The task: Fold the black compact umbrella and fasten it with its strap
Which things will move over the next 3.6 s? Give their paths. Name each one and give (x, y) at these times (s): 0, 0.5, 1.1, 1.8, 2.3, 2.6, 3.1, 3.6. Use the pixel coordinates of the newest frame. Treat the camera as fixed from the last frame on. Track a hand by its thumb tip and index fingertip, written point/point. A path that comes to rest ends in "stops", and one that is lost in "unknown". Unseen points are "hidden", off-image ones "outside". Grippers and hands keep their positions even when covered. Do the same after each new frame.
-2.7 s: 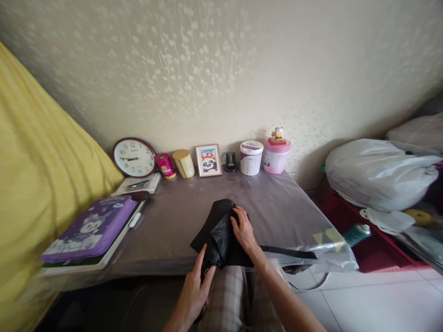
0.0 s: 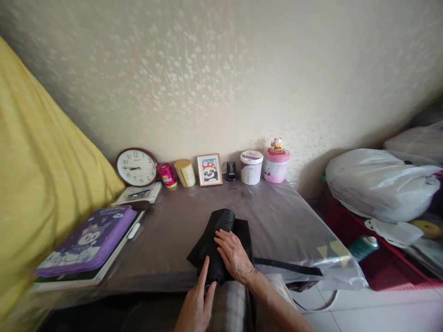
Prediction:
right hand: (220, 249)/(213, 240) (220, 225)/(214, 220) (255, 228)/(250, 226) (236, 233)/(237, 229) (222, 229)/(227, 219) (222, 230)/(222, 220) (224, 250)/(214, 246) (237, 219)/(231, 212)

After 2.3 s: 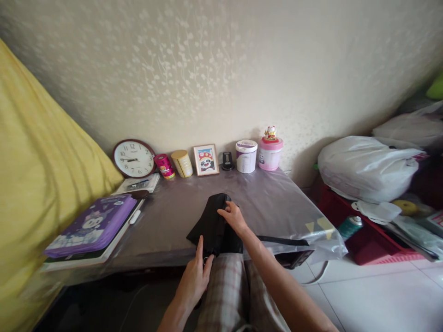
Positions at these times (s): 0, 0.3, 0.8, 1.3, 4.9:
left hand: (210, 254)/(202, 237) (211, 255)/(200, 234) (211, 253)/(207, 237) (211, 252)/(204, 237) (233, 261)/(234, 264)
right hand: (219, 210)/(223, 202) (219, 211)/(218, 203) (220, 226)/(211, 223) (233, 201)/(227, 196) (239, 208)/(227, 202)

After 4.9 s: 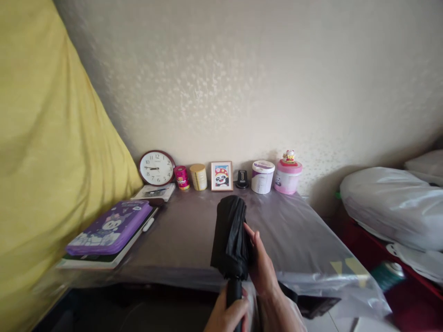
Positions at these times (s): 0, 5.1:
black compact umbrella: (234, 242) (245, 267)
right hand: (258, 232)/(244, 224) (247, 243)/(247, 238)

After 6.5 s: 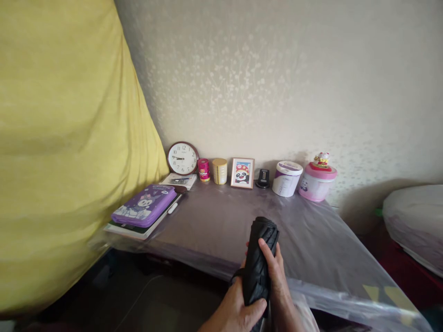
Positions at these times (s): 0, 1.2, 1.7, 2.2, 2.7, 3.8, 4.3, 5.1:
black compact umbrella: (258, 266) (260, 273) (259, 272) (249, 266) (235, 261) (234, 260) (228, 253) (236, 262)
left hand: (266, 302)/(263, 272) (252, 285)/(261, 293) (245, 278)/(261, 306) (238, 274)/(252, 303) (233, 271)/(238, 279) (234, 269)/(238, 270) (226, 259)/(233, 274) (241, 279)/(238, 260)

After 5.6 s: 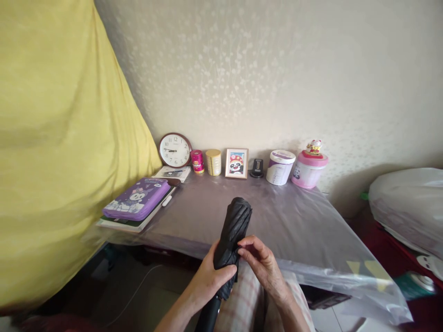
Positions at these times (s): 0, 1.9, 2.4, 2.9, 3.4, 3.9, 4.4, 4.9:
black compact umbrella: (230, 247) hidden (234, 233) stops

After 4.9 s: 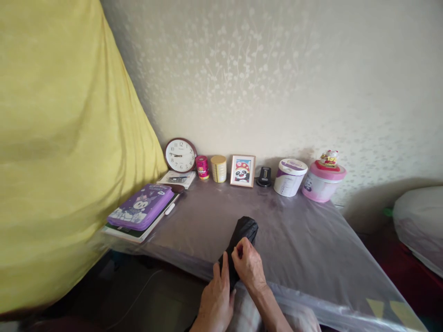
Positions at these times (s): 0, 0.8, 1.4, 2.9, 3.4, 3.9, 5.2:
black compact umbrella: (237, 253) (235, 254) (228, 247) (250, 237) (250, 244) (251, 251) (256, 260)
left hand: (228, 288)/(225, 256) (226, 279)/(218, 252) (211, 270)/(214, 251) (220, 256)/(216, 218) unknown
right hand: (239, 249)/(237, 252) (281, 257)/(280, 259) (277, 258)/(274, 255) (285, 264)/(279, 262) unknown

